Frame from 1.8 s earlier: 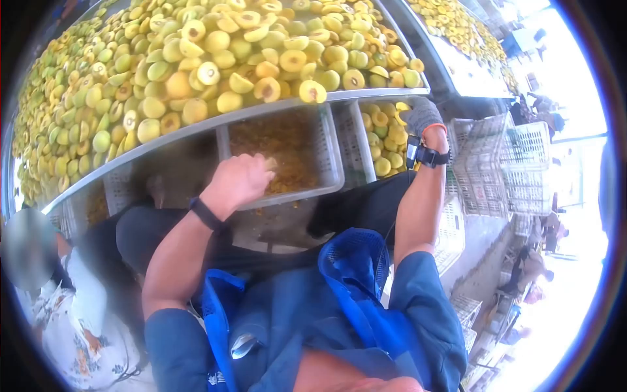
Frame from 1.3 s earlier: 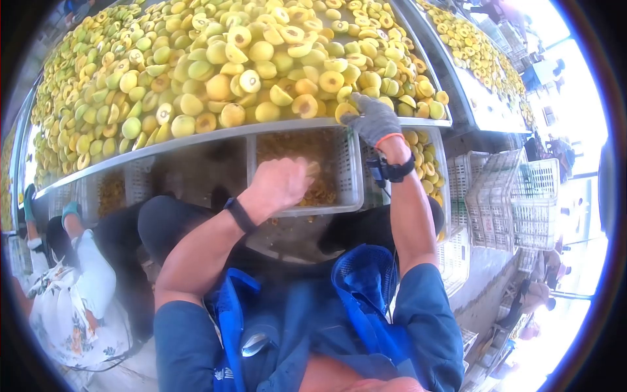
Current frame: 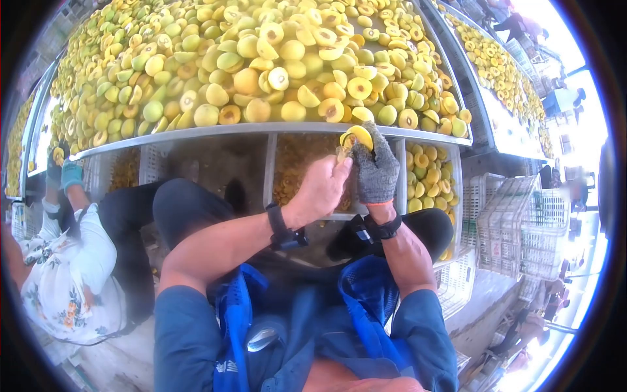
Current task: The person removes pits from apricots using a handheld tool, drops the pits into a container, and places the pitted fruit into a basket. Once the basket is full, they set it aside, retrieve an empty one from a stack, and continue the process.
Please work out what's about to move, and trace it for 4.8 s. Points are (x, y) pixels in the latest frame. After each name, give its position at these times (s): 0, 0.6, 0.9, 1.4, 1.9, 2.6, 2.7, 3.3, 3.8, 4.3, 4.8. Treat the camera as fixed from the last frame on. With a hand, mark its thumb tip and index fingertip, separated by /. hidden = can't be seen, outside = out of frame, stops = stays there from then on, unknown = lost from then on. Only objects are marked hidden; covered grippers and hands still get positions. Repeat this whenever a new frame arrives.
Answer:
wooden-handled pitting tool: (342, 155) (351, 156) (353, 158) (357, 163) (356, 171) (329, 173) (332, 177) (334, 186) (334, 187) (336, 190) (342, 191)
yellow apricot half: (358, 138) (364, 140) (369, 139) (369, 141) (371, 144) (484, 166) (472, 181) hidden hidden hidden hidden
left hand: (350, 159)/(342, 180) (358, 164)/(351, 184) (357, 163)/(353, 184) (358, 162)/(353, 186) (355, 164)/(353, 188) (330, 181)/(317, 174) (334, 186)/(320, 178) (337, 193)/(325, 184) (337, 194)/(325, 186) (340, 199)/(328, 190) (341, 201)/(329, 192)
right hand: (357, 146)/(367, 126) (364, 146)/(372, 124) (368, 148)/(374, 122) (368, 151)/(374, 126) (369, 153)/(370, 126) (483, 165)/(486, 156) (472, 180)/(475, 173) (407, 154)/(411, 142) (426, 159)/(430, 152) (422, 192)/(428, 183) (424, 173)/(434, 164)

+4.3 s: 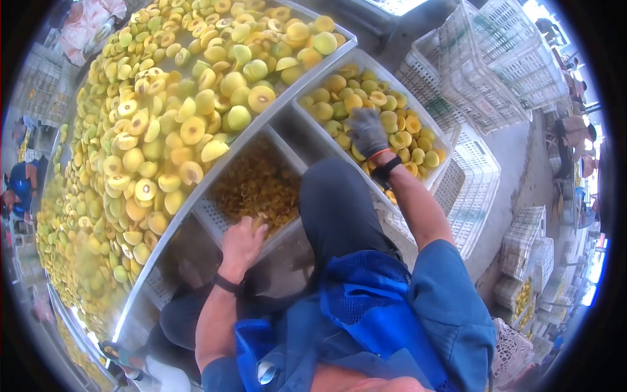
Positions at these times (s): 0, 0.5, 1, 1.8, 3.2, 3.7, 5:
wooden-handled pitting tool: (257, 223) (259, 223) (241, 231) (195, 225) (200, 233) (211, 252) (230, 226)
yellow apricot half: (214, 151) (214, 151) (210, 151) (202, 194) (208, 198) (214, 211) hidden
left hand: (265, 228)/(251, 229) (265, 232)/(251, 232) (247, 241)/(235, 240) (202, 231)/(205, 243) (203, 231)/(219, 250) (206, 245)/(224, 264) (235, 232)/(230, 236)
right hand: (352, 133)/(348, 120) (342, 111)/(343, 93) (209, 161)/(196, 147) (191, 212)/(182, 183) (204, 208)/(186, 189) (208, 221)/(189, 209) (249, 186)/(242, 172)

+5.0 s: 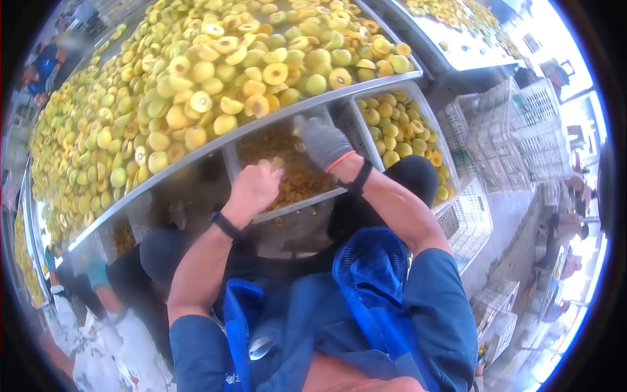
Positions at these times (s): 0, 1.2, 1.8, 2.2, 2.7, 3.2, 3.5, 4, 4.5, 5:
wooden-handled pitting tool: (275, 165) (272, 162) (232, 146) (242, 146) (242, 149) (260, 149) (271, 147) (279, 145) (285, 149) (289, 155)
orange-yellow apricot half: (257, 106) (252, 109) (261, 160) (263, 160) (265, 166) (285, 128) (286, 129) (293, 129) stops
left hand: (280, 170)/(268, 175) (276, 172)/(265, 175) (240, 138)/(256, 151) (261, 145)/(262, 155) (252, 142)/(264, 158) (262, 155)/(264, 168) (275, 155)/(270, 168) (283, 151)/(287, 170) (289, 153)/(293, 173) (287, 155)/(288, 176)
right hand: (303, 141)/(301, 128) (249, 102)/(237, 97) (258, 163)/(252, 141) (262, 177)/(255, 148) (267, 170)/(257, 154) (282, 137)/(280, 113) (287, 136)/(286, 114) (297, 136)/(295, 113) stops

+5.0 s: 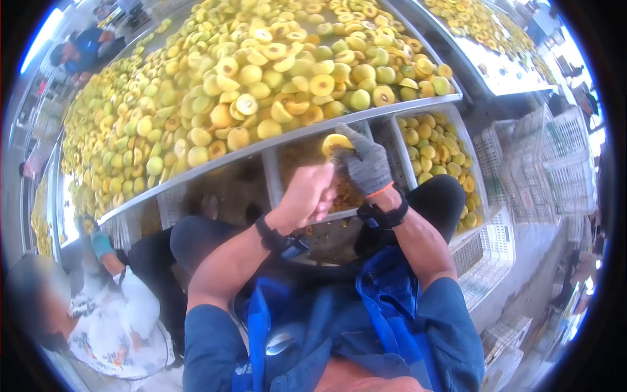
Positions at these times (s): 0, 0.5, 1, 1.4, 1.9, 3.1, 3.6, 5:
wooden-handled pitting tool: (331, 167) (333, 180) (329, 184) (321, 186) (305, 178) (313, 181) (308, 155) (322, 173)
orange-yellow apricot half: (337, 145) (338, 151) (335, 157) (333, 157) (380, 129) hidden hidden hidden
yellow apricot half: (321, 84) (321, 84) (321, 84) (321, 84) (321, 84) (319, 90) (323, 130) (329, 145)
left hand: (329, 166)/(328, 187) (333, 169)/(337, 187) (330, 176)/(332, 198) (319, 175)/(324, 197) (306, 188)/(293, 187) (314, 189)/(304, 189) (313, 160)/(308, 174) (318, 161)/(326, 187)
right hand: (338, 151)/(338, 127) (345, 156)/(338, 138) (340, 165)/(333, 142) (335, 168)/(328, 143) (382, 132)/(381, 114) (316, 93)/(323, 79) (323, 135)/(320, 113) (330, 152)/(323, 132)

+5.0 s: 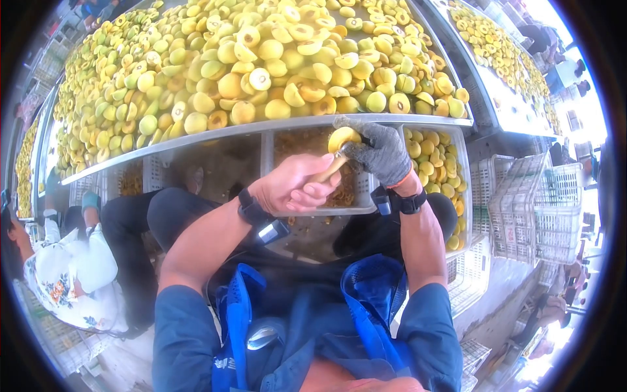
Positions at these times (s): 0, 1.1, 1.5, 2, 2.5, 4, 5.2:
wooden-handled pitting tool: (331, 168) (329, 175) (322, 172) (294, 119) (309, 132) (310, 142) (327, 153)
yellow apricot half: hidden hidden (344, 46) (316, 123) (327, 143) (339, 131) (336, 136)
left hand: (330, 155)/(333, 184) (334, 183)/(314, 183) (326, 181)/(308, 182) (302, 123)/(312, 139) (325, 147)/(321, 155) (312, 146)/(310, 162) (326, 156)/(326, 179)
right hand: (343, 149)/(340, 126) (417, 99)/(420, 92) (337, 60)/(344, 40) (324, 120)/(321, 105) (322, 161)/(321, 122) (344, 136)/(342, 118) (339, 145)/(344, 117)

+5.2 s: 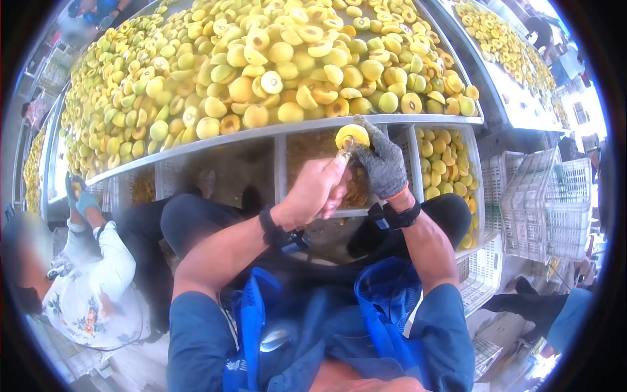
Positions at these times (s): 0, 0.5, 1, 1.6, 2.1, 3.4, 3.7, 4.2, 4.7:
wooden-handled pitting tool: (344, 156) (347, 156) (347, 155) (347, 158) (349, 168) (346, 168) (347, 172) (329, 155) (341, 180)
yellow apricot half: (352, 138) (354, 138) (354, 139) (351, 139) (353, 148) (355, 153) (354, 153) (383, 124) (480, 157)
left hand: (342, 159)/(343, 182) (344, 158)/(349, 182) (346, 159)/(347, 181) (348, 158)/(349, 180) (351, 168)/(348, 190) (350, 167)/(339, 195) (348, 167)/(338, 193) (331, 158)/(310, 168) (347, 182)/(326, 188)
right hand: (355, 148)/(358, 119) (357, 146)/(359, 120) (356, 146)/(359, 119) (354, 148)/(355, 125) (355, 158)/(352, 131) (359, 164)/(352, 135) (359, 163)/(353, 135) (386, 131)/(387, 108) (477, 159)/(483, 149)

